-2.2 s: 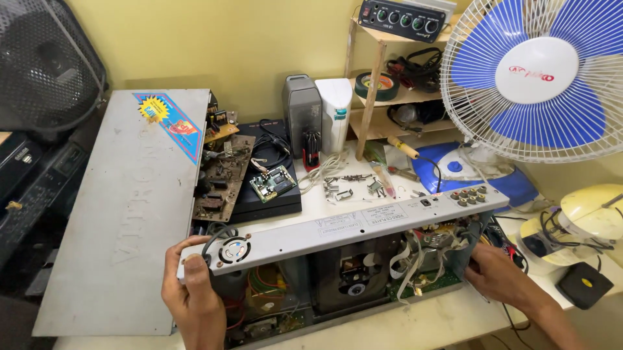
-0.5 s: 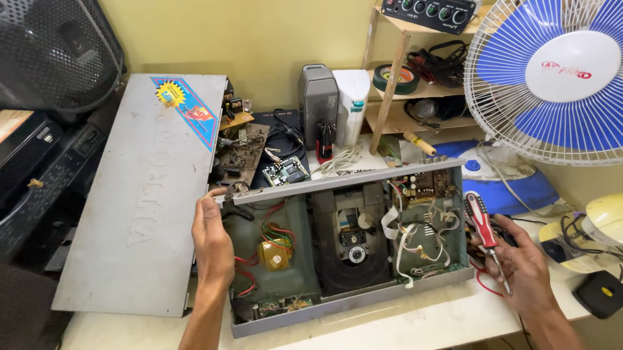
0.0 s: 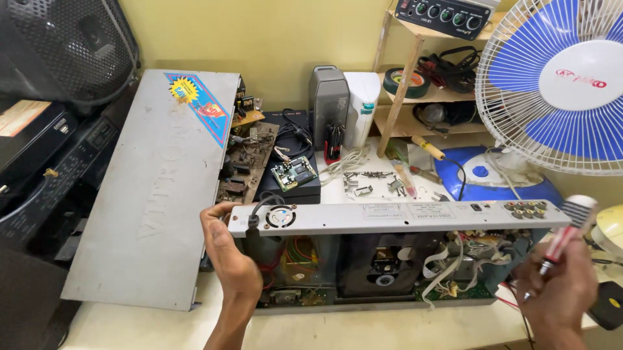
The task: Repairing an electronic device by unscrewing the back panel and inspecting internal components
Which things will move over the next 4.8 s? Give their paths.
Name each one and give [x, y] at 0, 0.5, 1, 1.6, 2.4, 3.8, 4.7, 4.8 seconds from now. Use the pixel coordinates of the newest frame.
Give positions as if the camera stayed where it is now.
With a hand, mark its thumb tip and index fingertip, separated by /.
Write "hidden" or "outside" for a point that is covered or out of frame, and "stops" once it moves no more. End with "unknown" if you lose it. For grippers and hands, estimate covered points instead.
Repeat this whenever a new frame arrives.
open silver DVD player chassis: [389, 255] [376, 249] [380, 255] [377, 256] [377, 254] [366, 256] [380, 253] [380, 254]
screwdriver with stars-and-stripes handle: [559, 243] [546, 162] [248, 110] [231, 123] [227, 126] [220, 140] [197, 145] [198, 146]
left hand: [214, 224]/[235, 210] [217, 215]/[246, 195] [215, 218]/[246, 190] [219, 218]/[247, 190] [220, 220]/[247, 193] [219, 231]/[244, 199] [220, 221]/[255, 208] [223, 221]/[255, 209]
right hand: [572, 235]/[548, 252] [585, 133]/[521, 143] [241, 93]/[238, 103] [220, 112]/[227, 121] [219, 143]/[195, 107] [166, 58]/[177, 81] [113, 41]/[164, 89] [119, 40]/[171, 89]

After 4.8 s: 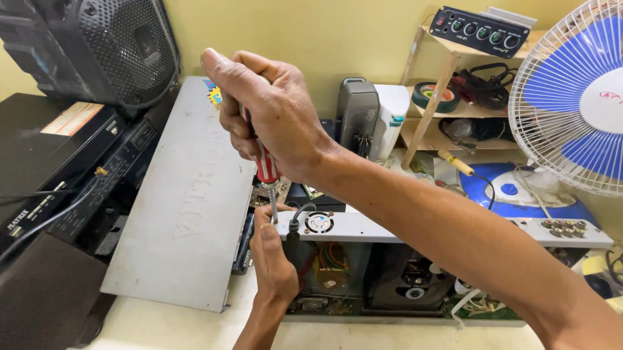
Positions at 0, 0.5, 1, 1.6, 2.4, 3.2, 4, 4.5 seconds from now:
screwdriver with stars-and-stripes handle: [263, 156] [263, 159] [258, 158] [244, 171] [284, 165] [266, 174] [263, 171] [268, 170]
left hand: [266, 226]/[291, 215] [265, 228]/[292, 218] [263, 230]/[292, 215] [264, 232]/[293, 219] stops
right hand: [208, 57]/[243, 102] [207, 63]/[241, 109] [197, 94]/[226, 115] [167, 120]/[201, 141] [242, 141]/[283, 131] [274, 160]/[266, 170] [249, 152]/[239, 144] [270, 152]/[257, 158]

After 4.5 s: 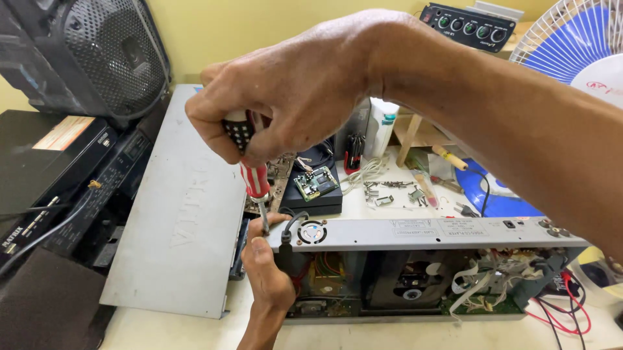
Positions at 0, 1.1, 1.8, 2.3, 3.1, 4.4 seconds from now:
screwdriver with stars-and-stripes handle: [253, 175] [255, 172] [248, 167] [252, 170] [257, 169] [365, 111]
right hand: [254, 157]/[241, 164] [202, 179]/[212, 129] [241, 145]/[211, 137] [249, 162]/[218, 137] [229, 172]/[228, 131] [384, 108]/[391, 98]

